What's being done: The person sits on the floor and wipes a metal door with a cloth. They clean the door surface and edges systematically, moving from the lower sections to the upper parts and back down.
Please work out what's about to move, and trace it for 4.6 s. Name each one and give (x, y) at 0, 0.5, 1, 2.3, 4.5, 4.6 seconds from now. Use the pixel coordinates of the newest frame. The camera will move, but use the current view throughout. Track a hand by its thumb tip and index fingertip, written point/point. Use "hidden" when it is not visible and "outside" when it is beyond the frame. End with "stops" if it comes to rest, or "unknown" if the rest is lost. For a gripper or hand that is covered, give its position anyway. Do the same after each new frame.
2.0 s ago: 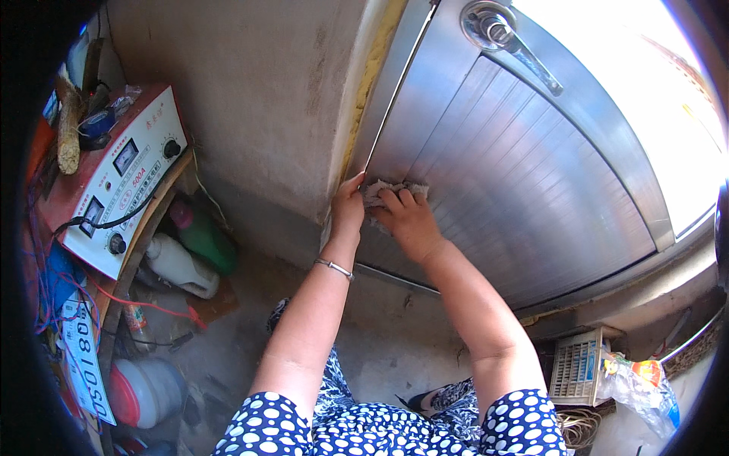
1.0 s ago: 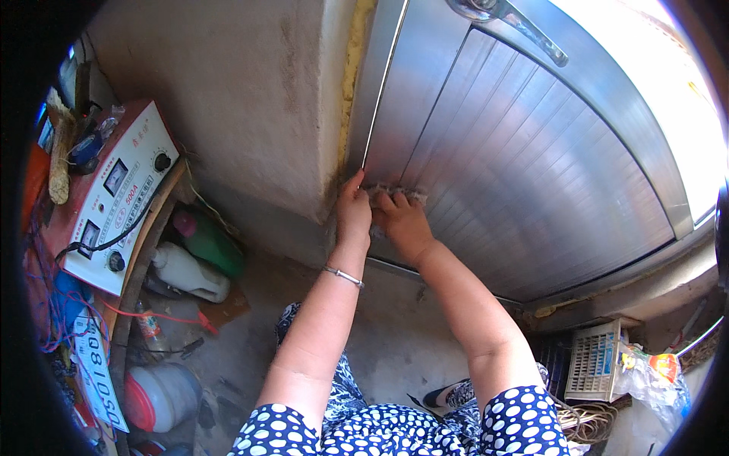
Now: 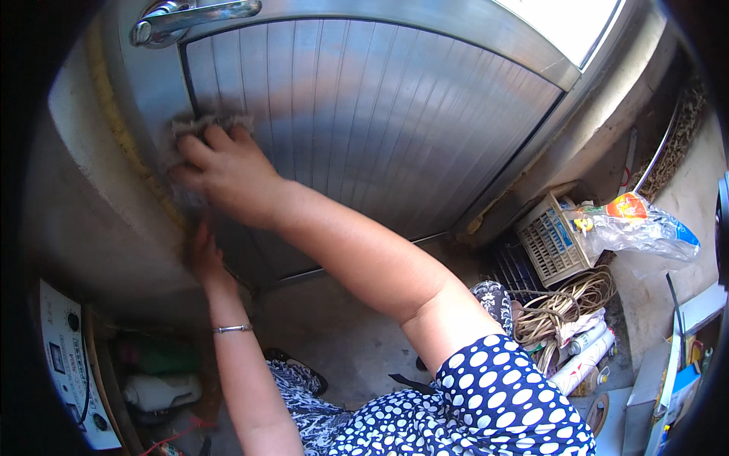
grey cleaning cloth: (203, 146) (247, 228) (174, 78) (267, 54) outside outside
left hand: (206, 235)/(201, 222) (202, 234)/(201, 221) (195, 229)/(201, 221) (210, 225)/(210, 220) (232, 225)/(210, 216) (232, 225)/(210, 215)
right hand: (204, 187)/(181, 177) (243, 252)/(227, 240) (178, 117)/(151, 107) (293, 78)/(254, 59) outside outside

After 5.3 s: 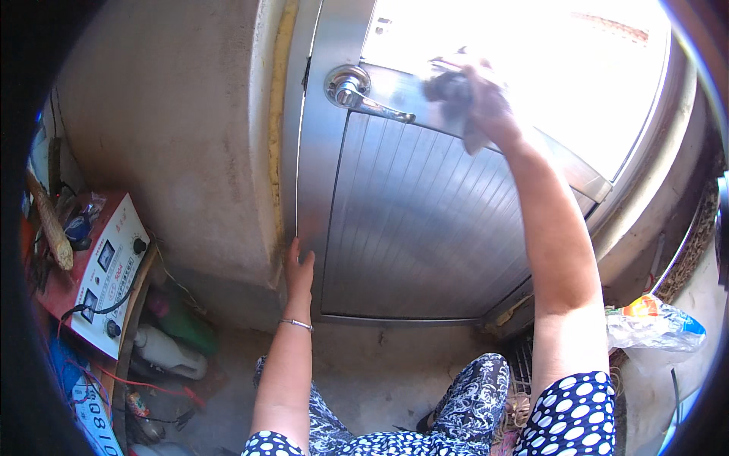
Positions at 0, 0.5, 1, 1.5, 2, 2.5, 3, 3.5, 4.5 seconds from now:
grey cleaning cloth: (458, 93) (523, 122) (520, 117) (520, 116) (519, 116) (518, 116) (519, 116) (519, 117) (523, 124)
left hand: (311, 252)/(297, 239) (318, 207)/(307, 180) (409, 60)/(412, 32) (408, 51)/(411, 30) (398, 48)/(404, 31) (392, 50)/(397, 29) (390, 49)/(395, 27) (399, 51)/(407, 29) (318, 228)/(301, 198)
right hand: (467, 94)/(455, 68) (537, 129)/(534, 98) (537, 130)/(535, 103) (535, 133)/(535, 103) (535, 132)/(534, 102) (535, 132)/(533, 101) (536, 132)/(533, 100) (536, 131)/(535, 100) (541, 135)/(540, 105)

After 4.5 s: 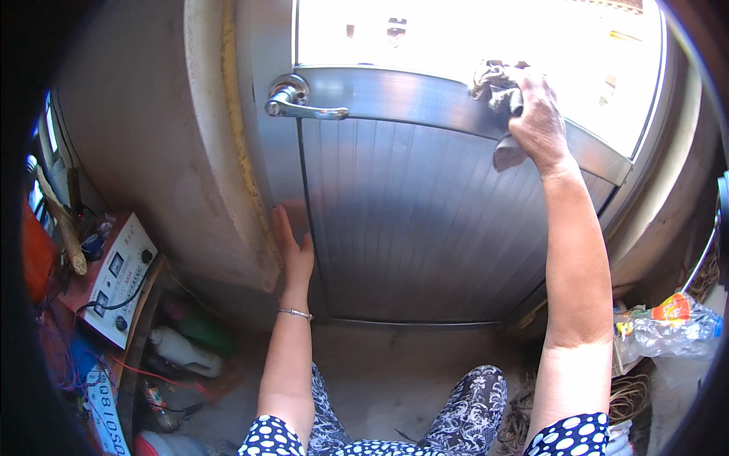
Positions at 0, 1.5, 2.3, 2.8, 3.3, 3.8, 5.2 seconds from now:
grey cleaning cloth: (499, 98) (487, 59) (494, 147) (597, 197) (530, 173) (335, 148) (363, 161)
right hand: (522, 108)/(515, 73) (480, 69)/(480, 42) (493, 175)/(480, 159) (598, 196)/(613, 189) (522, 176)/(544, 160) (342, 173)/(310, 157) (383, 187)/(348, 170)

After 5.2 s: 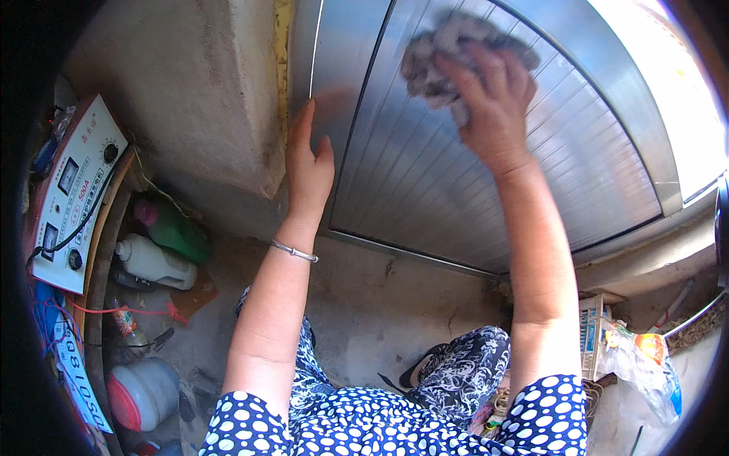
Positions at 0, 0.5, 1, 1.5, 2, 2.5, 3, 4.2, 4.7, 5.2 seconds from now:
grey cleaning cloth: (458, 59) (384, 200) (440, 144) (458, 138) (402, 226) (542, 88) (437, 194) (447, 204) (447, 214) (559, 143)
right hand: (466, 100)/(441, 62) (383, 220)/(370, 212) (438, 181)/(419, 164) (458, 173)/(440, 147) (400, 243)/(392, 236) (538, 122)/(539, 79) (436, 217)/(422, 201) (452, 225)/(446, 200) (447, 229)/(452, 207) (549, 151)/(577, 132)

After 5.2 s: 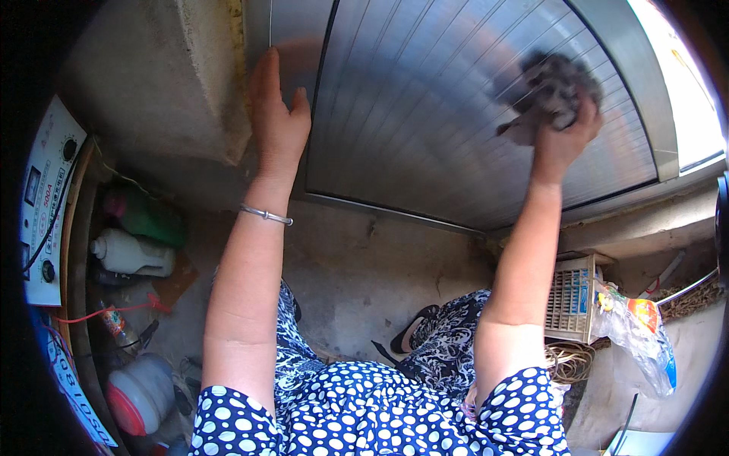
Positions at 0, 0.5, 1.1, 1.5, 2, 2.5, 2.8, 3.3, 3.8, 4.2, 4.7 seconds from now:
grey cleaning cloth: (555, 93) (425, 191) (590, 106) (518, 138) (447, 194) (592, 133) (579, 131) (468, 200) (552, 174) (594, 142) (475, 206)
left hand: (296, 89)/(274, 50) (302, 87)/(273, 50) (295, 87)/(265, 52) (296, 87)/(260, 53) (298, 87)/(261, 51) (299, 90)/(269, 51) (300, 86)/(270, 50) (300, 91)/(267, 52) (294, 88)/(262, 51) (288, 87)/(250, 54) (287, 84)/(242, 53)
right hand: (543, 101)/(574, 83) (422, 197)/(435, 188) (587, 102)/(618, 101) (504, 154)/(544, 135) (442, 185)/(468, 189) (589, 127)/(605, 123) (571, 128)/(601, 131) (466, 192)/(485, 194) (548, 165)/(563, 162) (585, 136)/(617, 140) (468, 197)/(486, 194)

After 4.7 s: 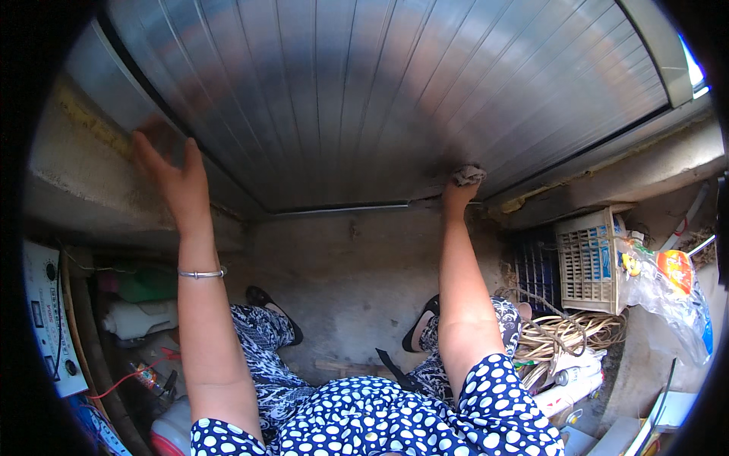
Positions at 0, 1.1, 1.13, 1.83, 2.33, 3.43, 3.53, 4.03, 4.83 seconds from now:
grey cleaning cloth: (465, 179) (534, 140) (526, 148) (505, 176) (631, 105) (483, 186) (515, 175) (519, 175) (449, 195)
left hand: (190, 136)/(139, 130) (189, 132)/(142, 125) (189, 132)/(143, 123) (186, 132)/(140, 126) (183, 132)/(132, 129) (175, 140)/(131, 137) (174, 138)/(134, 135) (172, 136)/(131, 131) (179, 140)/(134, 132)
right hand: (454, 171)/(475, 163) (526, 135)/(561, 132) (514, 143)/(547, 140) (511, 168)/(525, 165) (632, 92)/(649, 94) (487, 181)/(499, 182) (518, 165)/(533, 164) (529, 163)/(536, 166) (455, 184)/(454, 181)

